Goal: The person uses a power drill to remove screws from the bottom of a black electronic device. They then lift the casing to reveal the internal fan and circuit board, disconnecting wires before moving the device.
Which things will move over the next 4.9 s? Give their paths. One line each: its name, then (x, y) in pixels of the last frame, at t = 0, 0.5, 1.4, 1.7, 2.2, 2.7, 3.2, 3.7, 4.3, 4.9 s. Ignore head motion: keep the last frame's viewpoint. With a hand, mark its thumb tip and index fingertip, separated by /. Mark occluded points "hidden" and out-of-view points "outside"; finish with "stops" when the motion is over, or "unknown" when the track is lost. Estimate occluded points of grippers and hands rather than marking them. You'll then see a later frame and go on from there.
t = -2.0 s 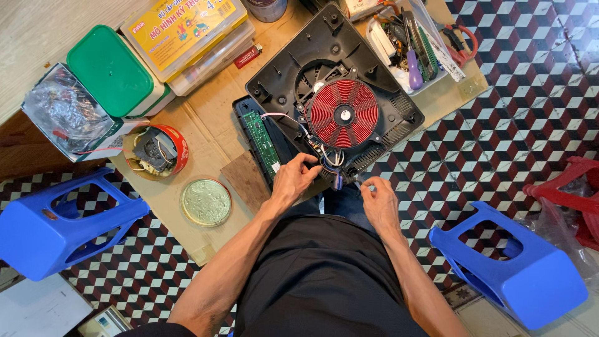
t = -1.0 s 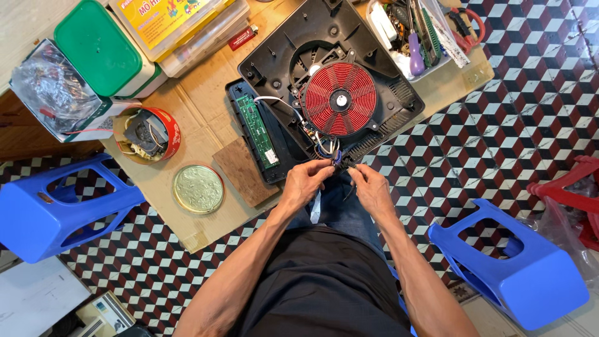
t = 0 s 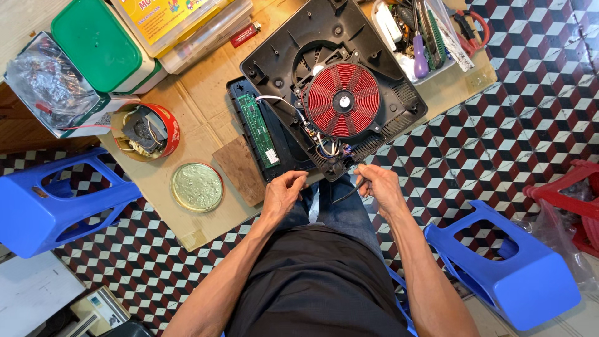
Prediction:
left hand: (303, 177)/(307, 173) (315, 184)/(314, 178) (300, 167)/(303, 171) (266, 167)/(269, 166) (270, 153)/(272, 150) (298, 131)/(297, 124) (303, 122)/(302, 117) (302, 118)/(301, 124) (302, 113)/(299, 121) (302, 113)/(299, 121)
right hand: (361, 167)/(355, 174) (362, 169)/(364, 163) (362, 172)/(372, 159) (369, 171)/(379, 160) (370, 175)/(380, 164) (339, 168)/(339, 163) (315, 161)/(316, 155) (320, 163)/(319, 158) (313, 168)/(315, 155) (314, 168)/(315, 155)

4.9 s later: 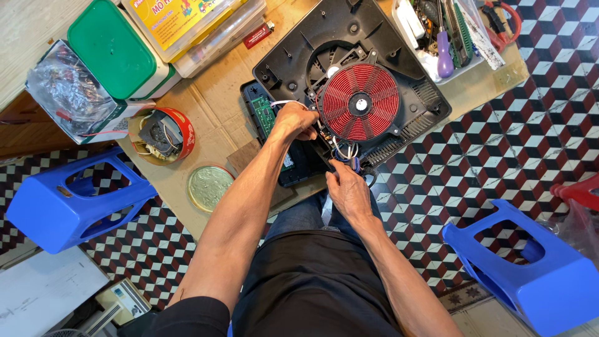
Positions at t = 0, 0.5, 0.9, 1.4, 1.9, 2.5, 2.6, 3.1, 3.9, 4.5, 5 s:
left hand: (316, 115)/(314, 124) (315, 119)/(315, 127) (312, 126)/(311, 123) (314, 132)/(310, 133) (310, 133)/(308, 131) (312, 131)/(314, 126) (313, 130)/(314, 125) (311, 130)/(312, 127) (259, 145)/(256, 142) (267, 140)/(263, 140) (267, 144)/(260, 139)
right hand: (329, 173)/(330, 160) (325, 166)/(328, 155) (323, 166)/(327, 155) (325, 166)/(327, 155) (324, 167)/(327, 162) (323, 165)/(327, 166) (324, 164)/(328, 167) (325, 164)/(328, 168) (415, 174)/(409, 175) (409, 138)/(408, 136) (400, 141)/(401, 135)

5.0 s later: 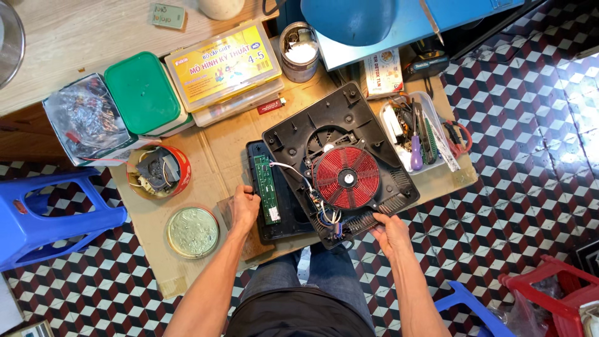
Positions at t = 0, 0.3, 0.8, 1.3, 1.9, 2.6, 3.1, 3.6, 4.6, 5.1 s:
blue plastic stool: (468, 312) (468, 312) (468, 312) (468, 312) (468, 312) (468, 312) (468, 312) outside outside outside
left hand: (255, 196)/(249, 189) (256, 196)/(250, 191) (257, 199)/(250, 191) (252, 201)/(246, 195) (252, 188)/(248, 181) (302, 206)/(298, 194) (376, 263)/(370, 247) (403, 288)/(395, 267) outside outside
right hand: (376, 214)/(377, 209) (376, 215)/(377, 210) (372, 217)/(373, 211) (366, 230)/(365, 222) (352, 230)/(354, 225) (414, 297)/(408, 292) outside outside outside outside

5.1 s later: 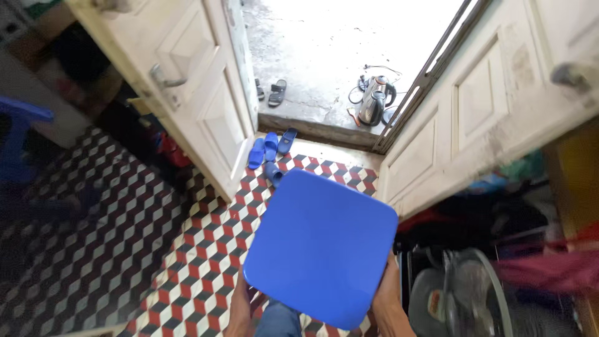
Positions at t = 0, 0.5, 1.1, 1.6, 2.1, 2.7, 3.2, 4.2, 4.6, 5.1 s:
blue plastic stool: (320, 248) (332, 113) (327, 64) (305, 57) (298, 56) (291, 57) (291, 57) hidden hidden hidden
left hand: (240, 269)/(254, 273) (254, 137)/(258, 150) (279, 130)/(284, 146) (295, 134)/(301, 148) (298, 127)/(305, 139) (283, 100)/(286, 110) (245, 131)/(242, 121) outside outside outside
right hand: (389, 246)/(371, 238) (373, 95)/(364, 94) (351, 48)/(346, 50) (325, 39)/(318, 43) (313, 39)/(309, 43) (289, 62)/(285, 68) (247, 132)/(240, 139) (149, 336)/outside outside outside

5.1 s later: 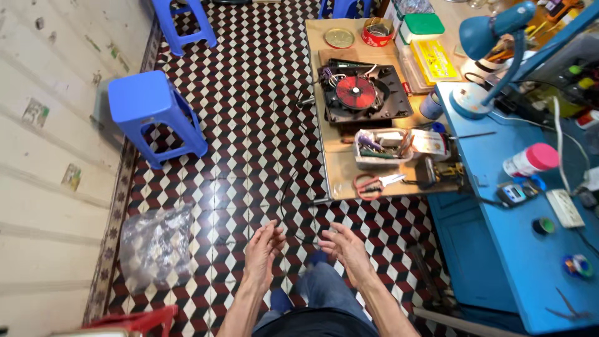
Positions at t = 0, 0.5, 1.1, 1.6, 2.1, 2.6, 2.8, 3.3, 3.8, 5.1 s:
black cooker base with red coil: (365, 94) (365, 94) (363, 95) (362, 97) (359, 103) (352, 105) (350, 111) (347, 108) (330, 115) (283, 319)
black cooker cover with green circuit board: (351, 67) (351, 67) (351, 67) (351, 67) (353, 81) (354, 76) (352, 82) (351, 65) (347, 30) (394, 279)
left hand: (270, 226)/(277, 223) (295, 108)/(301, 114) (338, 63)/(335, 71) (348, 80)/(342, 90) (348, 72)/(344, 73) (349, 69)/(347, 68) (345, 69)/(342, 68) (354, 54)/(346, 67) (340, 15)/(335, 28) (400, 252)/(398, 250)
right hand: (332, 232)/(333, 224) (336, 142)/(335, 142) (331, 145)/(327, 155) (348, 126)/(346, 141) (343, 133)/(339, 140) (333, 134)/(325, 142) (325, 139)/(317, 144) (316, 137)/(307, 140) (290, 146)/(285, 148) (221, 307)/(225, 306)

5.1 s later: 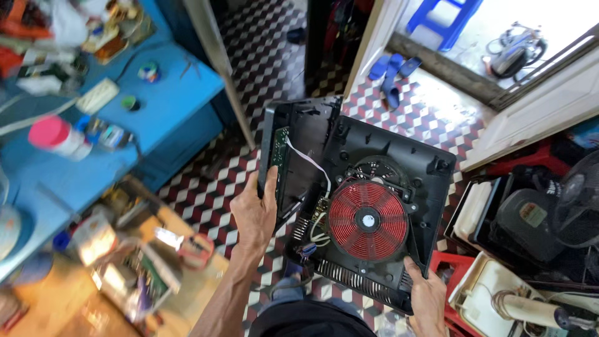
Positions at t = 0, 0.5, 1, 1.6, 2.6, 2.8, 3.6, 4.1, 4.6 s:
black cooker base with red coil: (376, 212) (416, 139) (464, 76) (498, 3) outside outside outside outside outside
black cooker cover with green circuit board: (298, 164) (379, 60) outside outside outside outside outside outside outside
left hand: (271, 173)/(267, 177) (353, 66)/(344, 74) outside outside outside outside outside outside outside
right hand: (407, 259)/(401, 258) (439, 179)/(432, 183) (489, 106)/(480, 113) (518, 24)/(511, 32) outside outside outside outside outside

